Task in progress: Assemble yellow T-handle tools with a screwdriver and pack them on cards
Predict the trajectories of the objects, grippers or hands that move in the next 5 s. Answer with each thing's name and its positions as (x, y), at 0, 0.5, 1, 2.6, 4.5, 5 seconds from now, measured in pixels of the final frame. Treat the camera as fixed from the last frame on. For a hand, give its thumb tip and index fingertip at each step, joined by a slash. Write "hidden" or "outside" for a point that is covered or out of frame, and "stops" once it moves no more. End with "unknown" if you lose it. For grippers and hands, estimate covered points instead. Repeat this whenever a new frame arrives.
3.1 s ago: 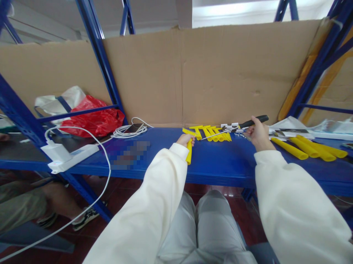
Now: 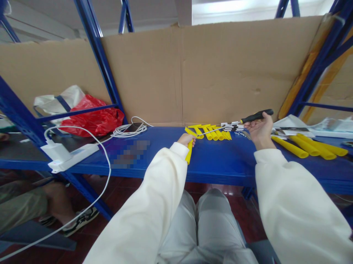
black and yellow screwdriver: (239, 122) (234, 124) (234, 126) hidden (232, 127) (232, 125)
right hand: (260, 109)/(258, 117) (252, 110)/(252, 118) (254, 110)/(252, 120) unknown

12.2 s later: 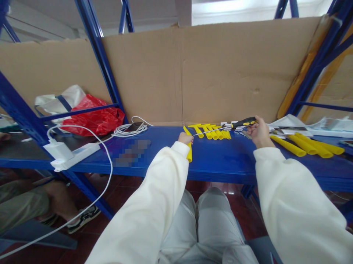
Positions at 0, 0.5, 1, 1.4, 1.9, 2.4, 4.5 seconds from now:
black and yellow screwdriver: (230, 125) (230, 126) (230, 126) (229, 125) (229, 127) (229, 124) (217, 140)
right hand: (252, 113)/(257, 122) (253, 112)/(259, 124) (252, 110)/(259, 123) (253, 112)/(257, 122) (253, 109)/(257, 121) (253, 109)/(256, 120) (227, 135)/(234, 142)

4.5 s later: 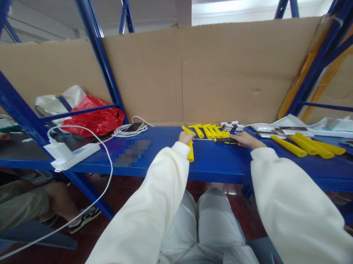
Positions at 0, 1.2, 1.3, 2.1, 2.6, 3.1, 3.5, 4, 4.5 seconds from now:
yellow T-handle tool: (190, 142) (197, 141) (199, 140) (206, 140) stops
left hand: (194, 136)/(196, 136) (200, 139)/(205, 128) (202, 138)/(209, 129) (208, 140)/(214, 130) (209, 142)/(217, 133) stops
right hand: (227, 135)/(234, 142) (238, 137)/(237, 133) (239, 137)/(237, 133) unknown

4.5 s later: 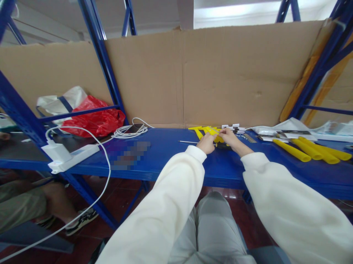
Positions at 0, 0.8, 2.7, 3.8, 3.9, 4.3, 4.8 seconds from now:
left hand: (210, 144)/(219, 135) (211, 142)/(219, 133) (209, 141)/(206, 126) (211, 141)/(209, 127) (212, 141)/(209, 127) (216, 144)/(211, 129) (218, 144)/(212, 130)

